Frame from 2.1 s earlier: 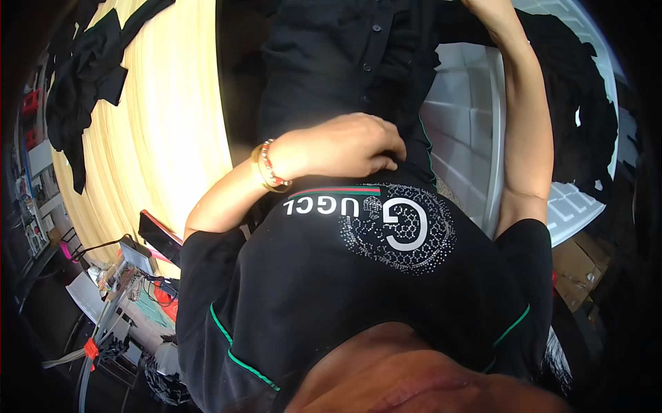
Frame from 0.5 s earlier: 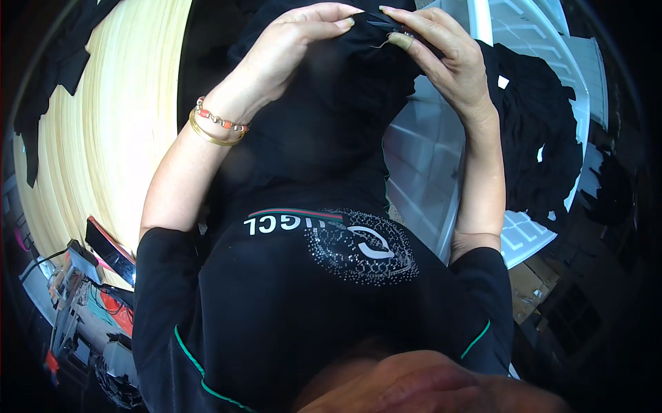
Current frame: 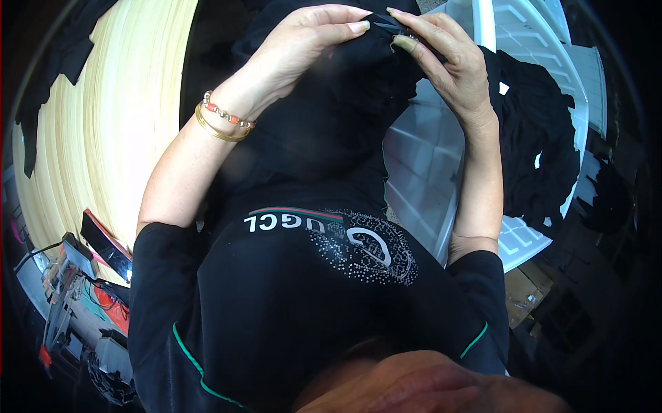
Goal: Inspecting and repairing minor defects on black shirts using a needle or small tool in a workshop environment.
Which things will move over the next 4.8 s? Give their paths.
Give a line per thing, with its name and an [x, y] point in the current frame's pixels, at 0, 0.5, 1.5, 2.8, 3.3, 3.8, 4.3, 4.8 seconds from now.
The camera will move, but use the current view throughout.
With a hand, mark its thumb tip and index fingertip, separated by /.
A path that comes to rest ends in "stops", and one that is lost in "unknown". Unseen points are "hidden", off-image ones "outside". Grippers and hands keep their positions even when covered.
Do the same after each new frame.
small thread snips: [405, 31] [411, 19] [370, 49] [350, 81] [340, 77] hidden hidden hidden
black button-up shirt: [336, 93] [338, 99] [327, 112] [324, 136] [320, 137] [121, 69] [90, 41] [107, 47]
black button-up shirt: hidden hidden hidden hidden hidden [335, 110] [335, 110] [394, 103]
left hand: [351, 27]/[361, 18] [368, 21]/[382, 21] [345, 1]/[352, 2] [285, 52]/[295, 51] [292, 57]/[297, 53] unknown
right hand: [401, 42]/[390, 13] [402, 32]/[402, 4] [376, 61]/[353, 36] [351, 91]/[338, 62] [348, 86]/[337, 63] [466, 16]/outside [447, 10]/outside [456, 4]/outside

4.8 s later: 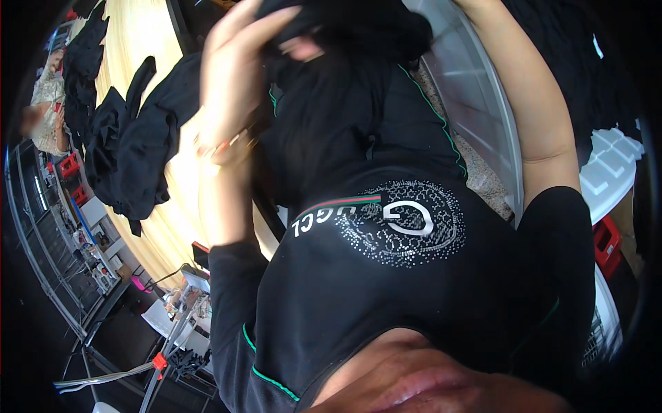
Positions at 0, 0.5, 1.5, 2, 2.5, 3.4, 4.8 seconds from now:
black button-up shirt: [341, 57] [316, 56] [307, 87] [308, 86] [319, 85] [333, 114] [326, 82]
left hand: [285, 13]/outside [260, 63]/[253, 59] [353, 202]/[350, 183] [402, 73]/[393, 60] [397, 63]/[404, 54] [337, 68]/[335, 52] [401, 61]/[398, 50]

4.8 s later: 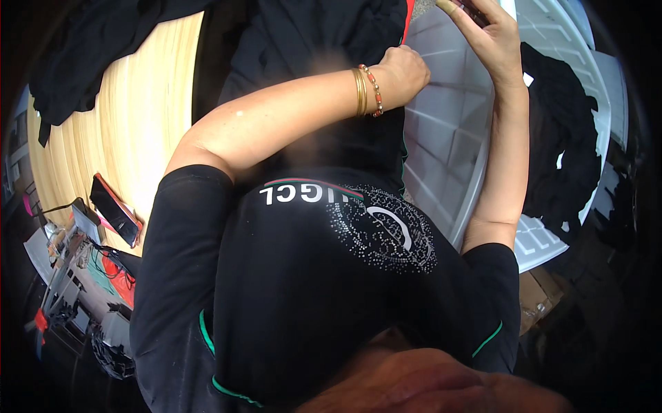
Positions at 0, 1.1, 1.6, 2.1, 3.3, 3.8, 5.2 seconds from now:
small thread snips: [471, 10] [456, 7] [421, 20] [416, 17] outside [434, 15] [419, 27]
black button-up shirt: [321, 62] [354, 83] [347, 70] [346, 79] [364, 72] [344, 77] [343, 94]
left hand: [401, 84]/[403, 74] [368, 24]/[369, 21] outside/[358, 3] [349, 3]/[360, 9] [354, 8]/[362, 9] [371, 11]/[386, 0] [381, 27]/[390, 28]
right hand: [439, 4]/outside [436, 8]/outside [410, 30]/outside [410, 29]/outside [478, 2]/outside [416, 23]/outside [411, 35]/[399, 3]

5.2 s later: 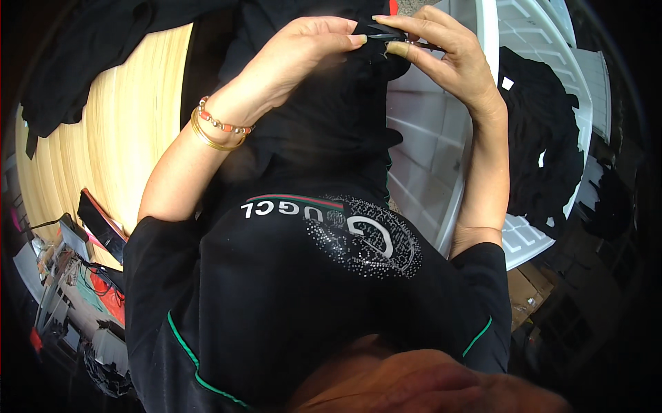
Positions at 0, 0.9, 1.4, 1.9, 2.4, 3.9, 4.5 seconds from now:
small thread snips: [403, 39] hidden hidden hidden hidden outside hidden
black button-up shirt: [331, 108] [97, 48] [107, 52] stops
black button-up shirt: hidden [333, 97] [333, 97] [323, 100] [319, 75] [341, 83] [332, 85]
right hand: [395, 47]/[384, 16] [450, 1]/outside unknown

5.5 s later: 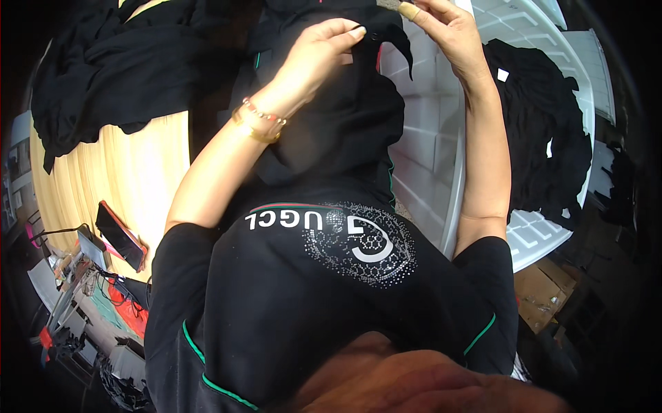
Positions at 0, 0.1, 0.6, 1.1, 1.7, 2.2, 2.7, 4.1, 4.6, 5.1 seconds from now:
small thread snips: [416, 4] [404, 3] [405, 35] [400, 34] [405, 13] [381, 27] [376, 24] [443, 9] [388, 24] [381, 27]
black button-up shirt: [346, 103] [345, 99] [315, 95] [321, 103] [319, 87] [322, 95] [324, 96] [332, 103] [323, 110] [325, 115]
left hand: [359, 32]/[364, 33] [347, 22]/[358, 24] [304, 4]/outside [318, 18]/[332, 20] [302, 7]/[318, 7] [294, 10]/[303, 4] [296, 16]/[306, 7] [334, 36]/[343, 23] [338, 34]/[356, 21] [341, 42]/[353, 27]
right hand: [402, 9]/outside [398, 17]/outside [348, 87]/[371, 28] [367, 51]/[372, 38] [388, 29]/[383, 5] [365, 37]/[360, 5] [371, 37]/[360, 5] [413, 4]/[419, 5] [376, 38]/[364, 2] [377, 43]/[359, 13]

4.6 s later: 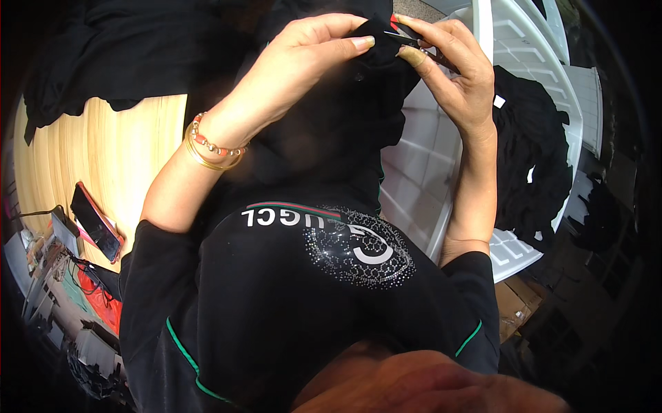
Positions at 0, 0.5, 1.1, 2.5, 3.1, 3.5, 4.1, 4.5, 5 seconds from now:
small thread snips: [418, 43] [410, 45] [377, 64] [384, 47] [385, 43] [381, 43] [380, 40] [445, 27] hidden
black button-up shirt: [336, 119] [336, 123] [332, 117] [326, 110] [329, 114] [329, 115] [335, 111] [302, 52] [111, 70]
left hand: [369, 44]/[386, 33] [368, 52]/[380, 38] [338, 23]/[346, 16] outside outside outside outside unknown
right hand: [401, 54]/[401, 17] [401, 59]/[393, 27] [372, 79]/[364, 50] [371, 57]/[366, 26] [368, 55]/[368, 25] [369, 55]/[368, 27] [379, 50]/[374, 29] [431, 35]/[436, 10] [454, 13]/outside

